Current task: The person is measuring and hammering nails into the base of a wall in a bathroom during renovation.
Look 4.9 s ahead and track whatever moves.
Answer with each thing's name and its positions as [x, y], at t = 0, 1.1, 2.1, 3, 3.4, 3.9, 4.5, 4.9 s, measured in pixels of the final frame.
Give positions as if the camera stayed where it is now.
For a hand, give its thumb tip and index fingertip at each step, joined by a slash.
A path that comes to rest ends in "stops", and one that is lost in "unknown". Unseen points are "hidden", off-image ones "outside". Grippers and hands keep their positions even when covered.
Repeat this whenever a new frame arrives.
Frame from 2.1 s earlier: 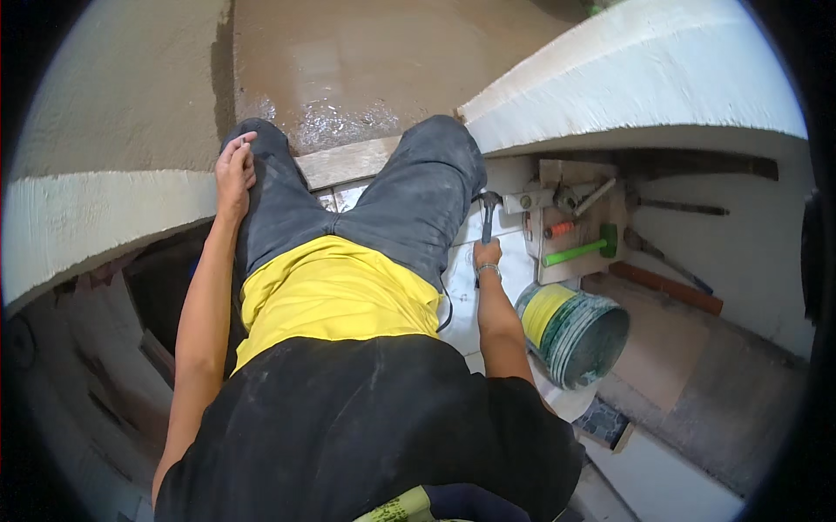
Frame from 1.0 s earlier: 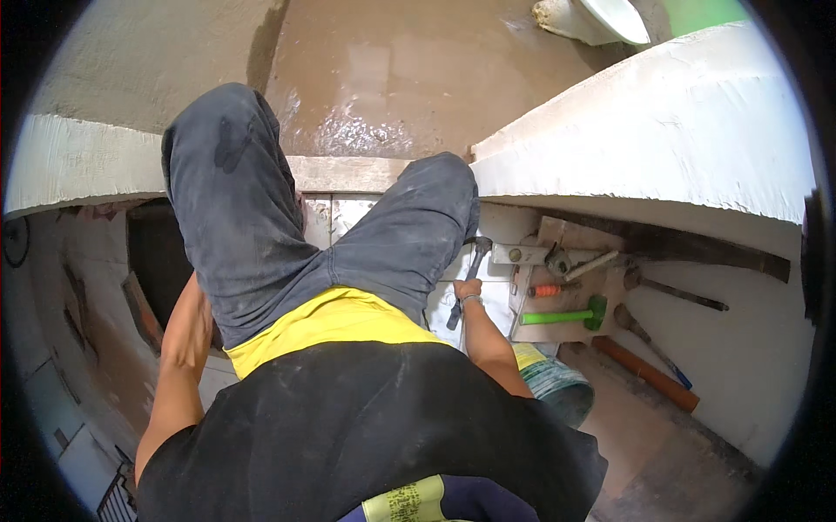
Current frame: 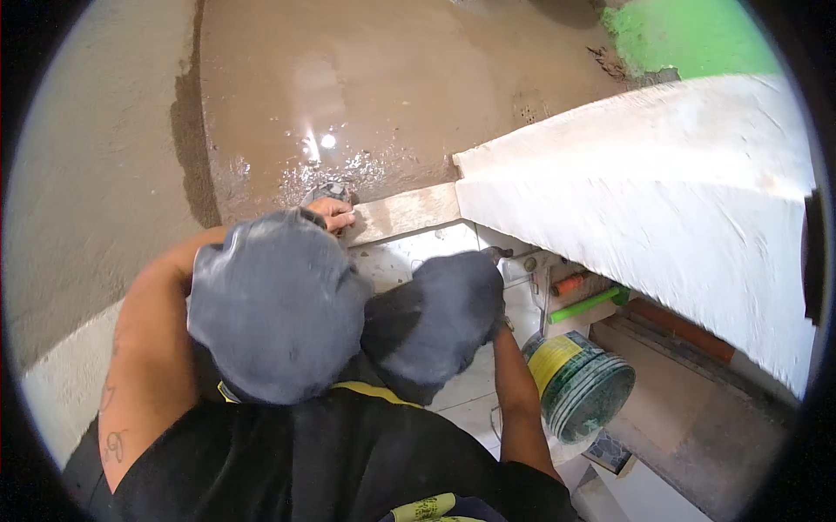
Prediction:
claw hammer with dark handle: [496, 258] [488, 307] [473, 301] [421, 195] [413, 217] [416, 213] [424, 237] [420, 236]
small metal nail: hidden hidden hidden [470, 94] [488, 108] [496, 123] [487, 114] [487, 130]
left hand: [356, 219]/[348, 227] [342, 217]/[348, 228] [348, 228]/[356, 238] [473, 94]/[476, 92] [487, 110]/[490, 108] [497, 126]/[499, 123] [487, 118]/[488, 116] [489, 132]/[491, 129]
right hand: [473, 294]/[488, 289] [477, 319]/[491, 305] [486, 326]/[494, 316] [392, 233]/[396, 234] [388, 247]/[392, 254] [398, 245]/[404, 251] [422, 264]/[435, 260] [415, 263]/[428, 262]

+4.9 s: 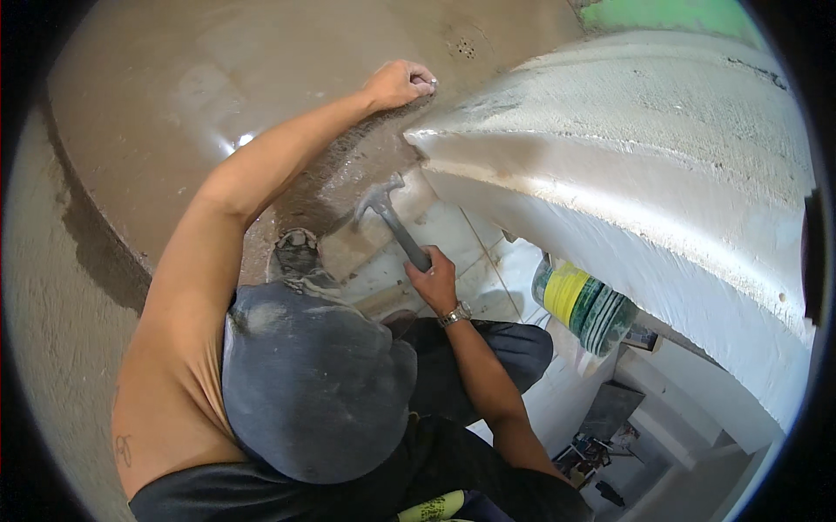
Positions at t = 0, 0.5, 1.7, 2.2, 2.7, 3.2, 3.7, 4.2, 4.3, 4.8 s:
claw hammer with dark handle: [398, 228] [397, 226] [395, 229] [451, 268] [474, 235] [497, 245] [483, 243] [479, 214] [478, 210] [485, 221]
small metal nail: [427, 82] [421, 79] [388, 71] [365, 59] [377, 60] hidden hidden hidden hidden hidden
left hand: [431, 85]/[430, 80] [427, 85]/[419, 84] [400, 74]/[396, 73] [360, 56]/[370, 64] [374, 55]/[393, 55] [353, 201]/[371, 201] [334, 287]/[345, 282] [342, 266]/[339, 261] [342, 259]/[337, 253] [274, 258]/[268, 261]
right hand: [408, 260]/[419, 251] [405, 260]/[415, 247] [400, 256]/[408, 232] [468, 279]/[467, 264] [475, 256]/[478, 250] [495, 240]/[498, 227] [488, 237]/[491, 224] [483, 237]/[488, 232] [485, 231]/[488, 227] [512, 212]/[513, 214]

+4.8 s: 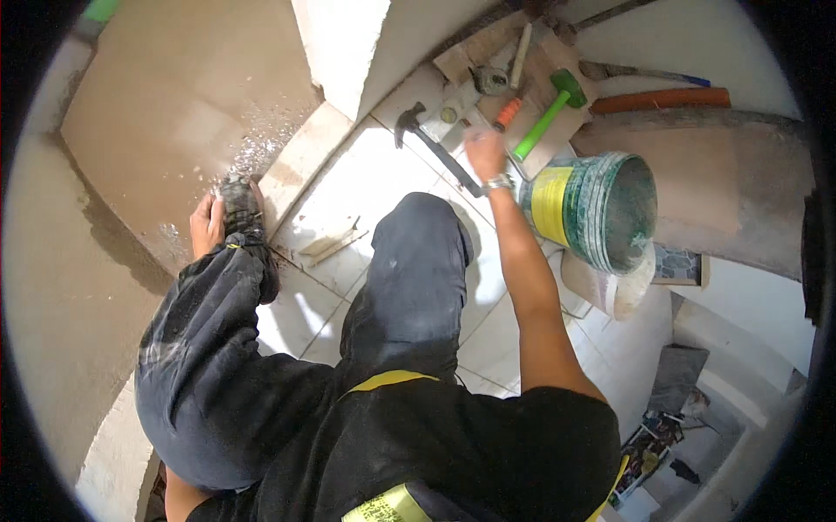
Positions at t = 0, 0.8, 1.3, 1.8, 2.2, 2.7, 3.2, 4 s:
tape measure with green blade: [491, 81] [401, 206] [292, 186] [383, 180] [561, 253] [532, 268] [496, 255] [501, 265]
left hand: [227, 191]/[228, 199] [289, 186]/[289, 187] [260, 188]/[258, 187] [198, 193]/[212, 188] [108, 177]/[117, 171] [136, 191]/[144, 184] [191, 208]/[200, 203] [216, 226]/[224, 224]
right hand: [471, 135]/[477, 140] [396, 177]/[381, 181] [282, 201]/[258, 173] [389, 189]/[378, 165] [575, 240]/[579, 211] [528, 259]/[536, 240] [506, 255]/[510, 240] [509, 265]/[515, 250]

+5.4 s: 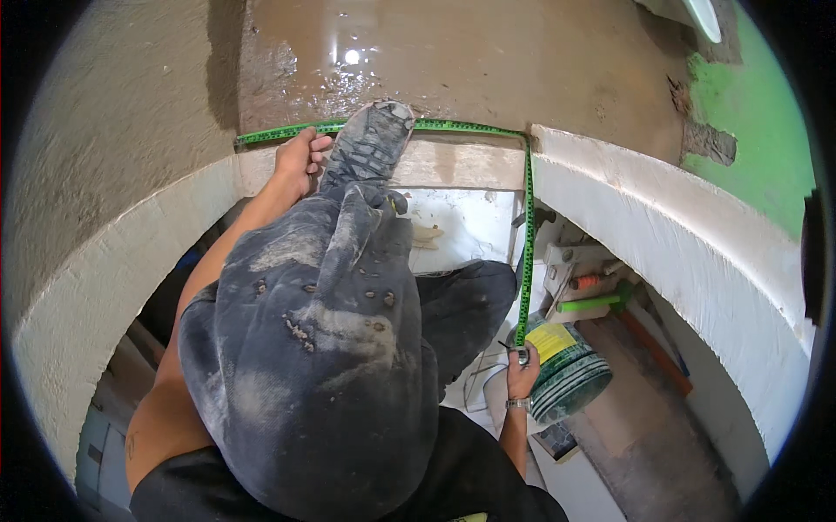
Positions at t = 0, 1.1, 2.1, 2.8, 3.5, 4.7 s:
tape measure with green blade: [521, 355] [518, 358] [413, 288] [467, 252] [479, 160] hidden
right hand: [514, 350]/[525, 340] [499, 339]/[513, 326] [429, 276]/[421, 266] [463, 162]/[456, 175] [452, 136]/[441, 118] [508, 173]/[501, 170]

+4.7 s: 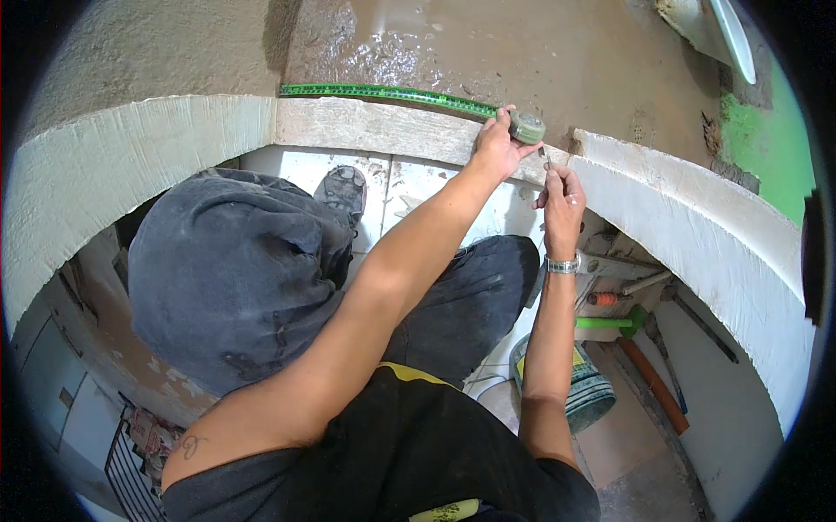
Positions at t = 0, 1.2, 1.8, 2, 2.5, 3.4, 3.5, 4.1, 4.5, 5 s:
tape measure with green blade: hidden [521, 143] [543, 141] [556, 144] [548, 147] [557, 148] [553, 147] [563, 154] stops
small metal nail: [546, 161] [482, 109] hidden hidden hidden hidden hidden hidden hidden hidden
right hand: [552, 168]/[545, 165] [488, 117]/[493, 112] [526, 114]/[520, 103] [557, 136]/[555, 121] [552, 144]/[548, 136] [544, 145]/[550, 136] [533, 139]/[538, 132] [503, 135]/[510, 135] stops

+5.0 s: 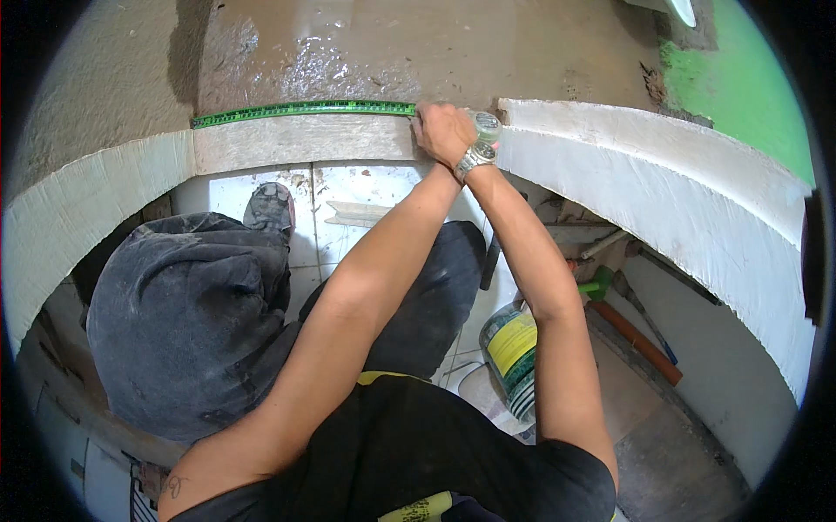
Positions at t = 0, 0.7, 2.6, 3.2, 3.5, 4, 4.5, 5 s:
claw hammer with dark handle: [492, 254] hidden [495, 228] [483, 262] [480, 190] [453, 118] [455, 111] [455, 111]
tape measure with green blade: [485, 127] [451, 186] [358, 202] stops
small metal nail: hidden [485, 154] hidden [403, 77] [402, 76] [407, 80] stops
left hand: [454, 110]/[474, 109] [425, 149]/[442, 150] [390, 73]/[384, 52] [406, 77]/[403, 71] [404, 77]/[399, 70] [407, 80]/[405, 73] stops
right hand: [416, 117]/[426, 117] [492, 165]/[484, 161] [485, 246]/[498, 246] [475, 284]/[477, 281] [464, 221]/[464, 224] [444, 146]/[436, 164] stops

